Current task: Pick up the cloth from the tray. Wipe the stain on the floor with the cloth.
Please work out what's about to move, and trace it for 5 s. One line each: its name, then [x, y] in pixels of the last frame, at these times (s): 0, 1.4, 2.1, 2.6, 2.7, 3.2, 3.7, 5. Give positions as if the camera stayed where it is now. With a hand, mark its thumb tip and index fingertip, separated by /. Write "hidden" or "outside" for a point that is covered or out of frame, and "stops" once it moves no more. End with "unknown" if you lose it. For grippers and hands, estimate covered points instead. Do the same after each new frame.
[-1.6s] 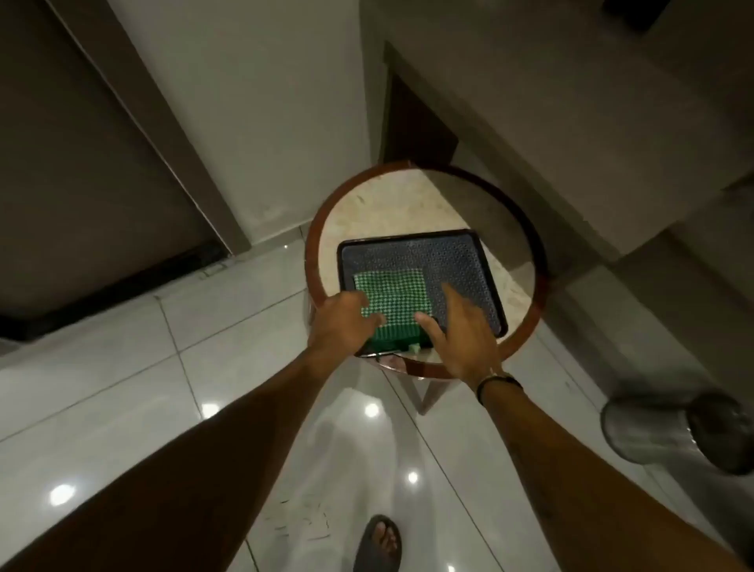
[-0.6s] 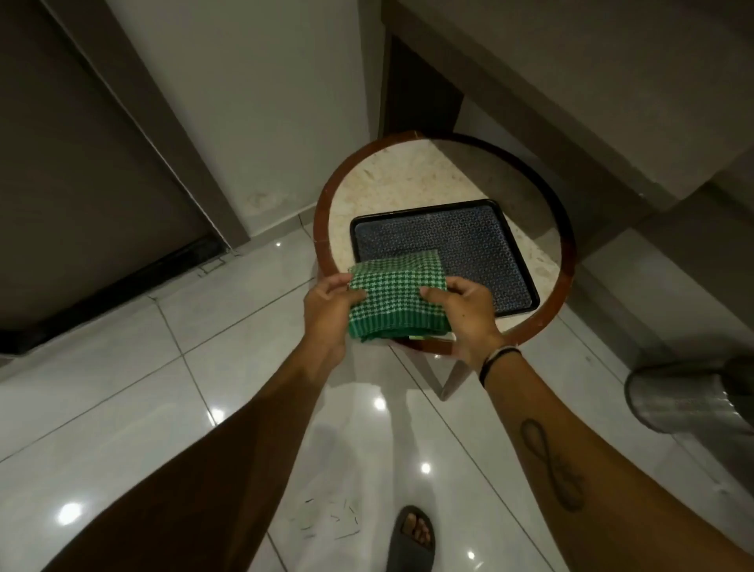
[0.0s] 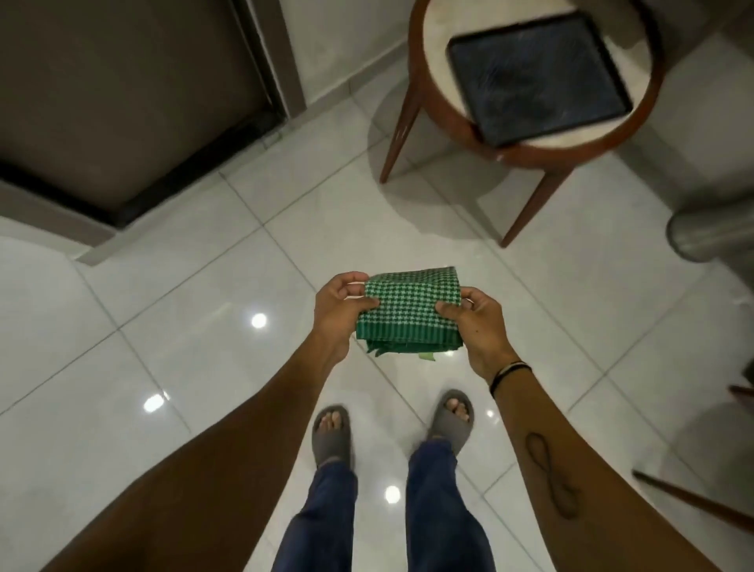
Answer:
green checkered cloth: [410, 310] [397, 384] [429, 387] [447, 381] [447, 365] [462, 362] [443, 348] [416, 359]
left hand: [376, 307]/[367, 281] [366, 381]/[351, 355] [365, 381]/[357, 355] [368, 379]/[354, 353] [368, 379]/[353, 353] [374, 372]/[355, 345] [375, 372]/[356, 346] [356, 365]/[333, 337]
right hand: [437, 308]/[442, 295] [382, 381]/[395, 361] [416, 381]/[435, 366] [436, 372]/[457, 363] [440, 354]/[463, 350] [450, 350]/[474, 346] [428, 337]/[452, 331] [404, 358]/[410, 339]

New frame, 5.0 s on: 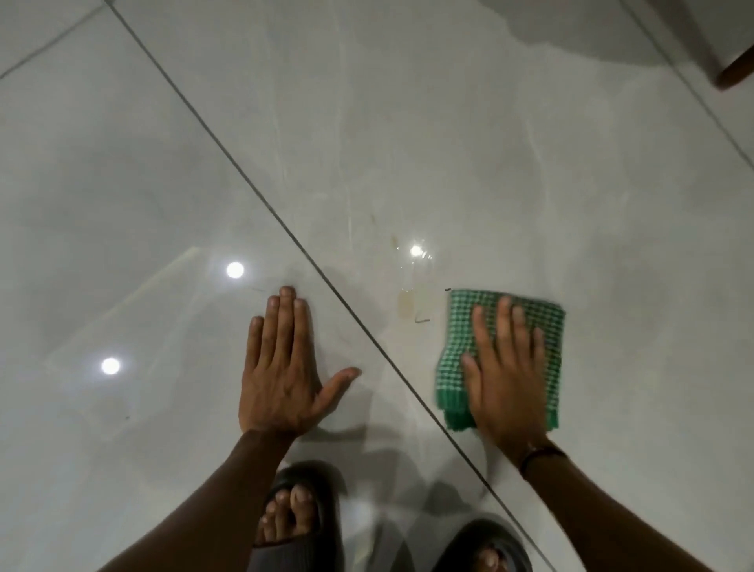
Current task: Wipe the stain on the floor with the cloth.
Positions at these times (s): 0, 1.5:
green checkered cloth: [501, 359] [389, 240]
left hand: [351, 365]/[294, 298] [295, 347]/[224, 298]
right hand: [468, 354]/[484, 306] [345, 237]/[369, 188]

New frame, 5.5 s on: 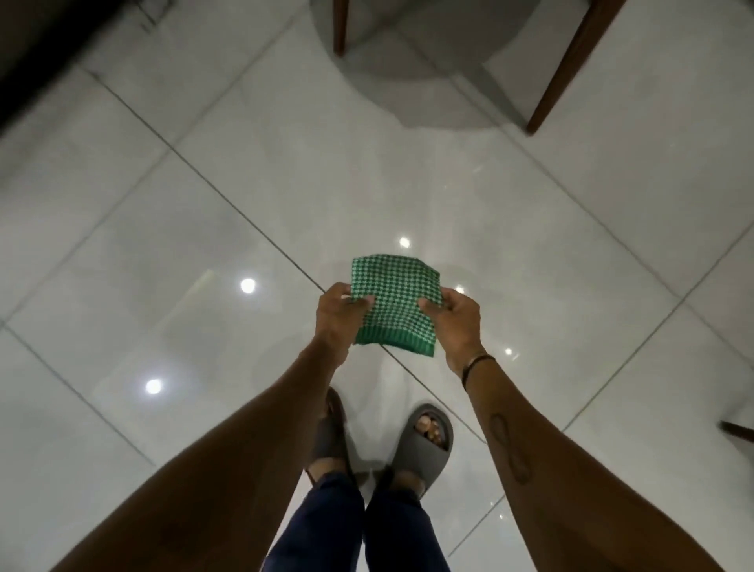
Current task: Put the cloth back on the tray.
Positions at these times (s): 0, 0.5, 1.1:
green checkered cloth: [396, 303] outside outside
left hand: [370, 300]/[363, 298] outside outside
right hand: [420, 310]/[423, 303] outside outside

